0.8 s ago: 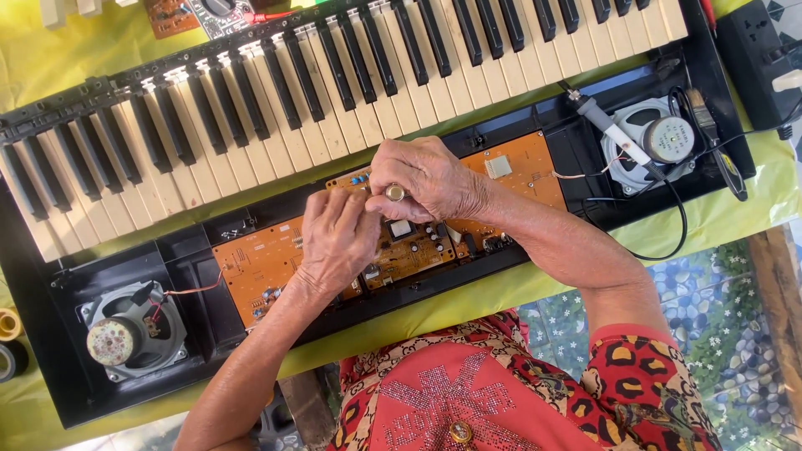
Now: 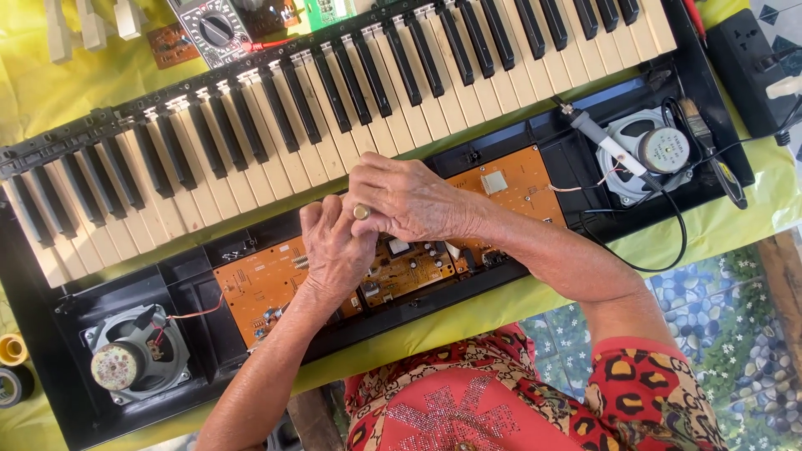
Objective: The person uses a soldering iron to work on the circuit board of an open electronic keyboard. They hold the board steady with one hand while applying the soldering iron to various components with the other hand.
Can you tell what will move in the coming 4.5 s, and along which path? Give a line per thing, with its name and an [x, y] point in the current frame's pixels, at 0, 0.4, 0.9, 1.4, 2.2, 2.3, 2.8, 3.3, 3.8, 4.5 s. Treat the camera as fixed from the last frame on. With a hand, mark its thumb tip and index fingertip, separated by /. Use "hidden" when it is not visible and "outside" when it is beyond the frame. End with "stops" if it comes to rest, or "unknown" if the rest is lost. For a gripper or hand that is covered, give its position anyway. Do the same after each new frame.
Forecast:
clear-handled screwdriver with brass cap: [362, 213] [385, 188] [377, 200] [369, 208] [359, 214] [359, 213] [355, 216] [354, 219] [349, 226] [367, 196]
left hand: [360, 213]/[364, 229] [375, 211]/[367, 217] [370, 210]/[359, 222] [349, 219]/[357, 214] [367, 216]/[357, 211] [367, 214]/[356, 214] [364, 214]/[356, 218] [365, 212]/[350, 224] [362, 212]/[348, 222] [344, 216]/[349, 215]
right hand: [347, 230]/[363, 208] [359, 205]/[358, 186] [355, 212]/[355, 198] [347, 215]/[353, 207] [343, 228]/[329, 206] [345, 227]/[330, 205] [343, 229]/[328, 207] [341, 235]/[336, 211] [339, 234]/[317, 217] [355, 204]/[343, 198]

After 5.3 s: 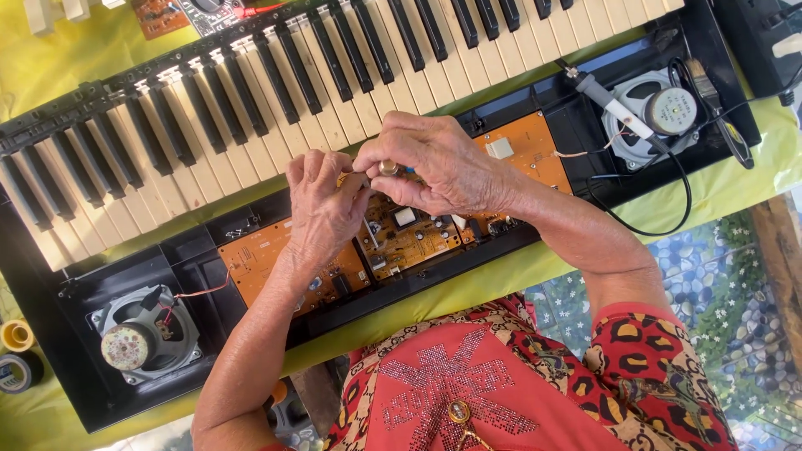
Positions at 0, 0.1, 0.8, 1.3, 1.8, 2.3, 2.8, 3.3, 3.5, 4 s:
clear-handled screwdriver with brass cap: [386, 169] [389, 179] [430, 163] [432, 163] [429, 168] [432, 163] [477, 142] [548, 163] [499, 212] [459, 217]
left hand: [369, 183]/[356, 189] [367, 184]/[353, 193] [372, 187]/[368, 183] [374, 182]/[371, 184] [371, 180]/[371, 183] [371, 180]/[371, 184] [371, 183]/[371, 184] [373, 190]/[372, 181] [376, 206]/[371, 196] [427, 267]/[399, 231]
right hand: [371, 176]/[359, 167] [380, 181]/[369, 173] [411, 170]/[407, 153] [412, 169]/[411, 156] [410, 173]/[409, 161] [409, 169]/[411, 156] [471, 142]/[474, 126] [561, 173]/[576, 166] [494, 213]/[509, 208] [453, 225]/[458, 218]

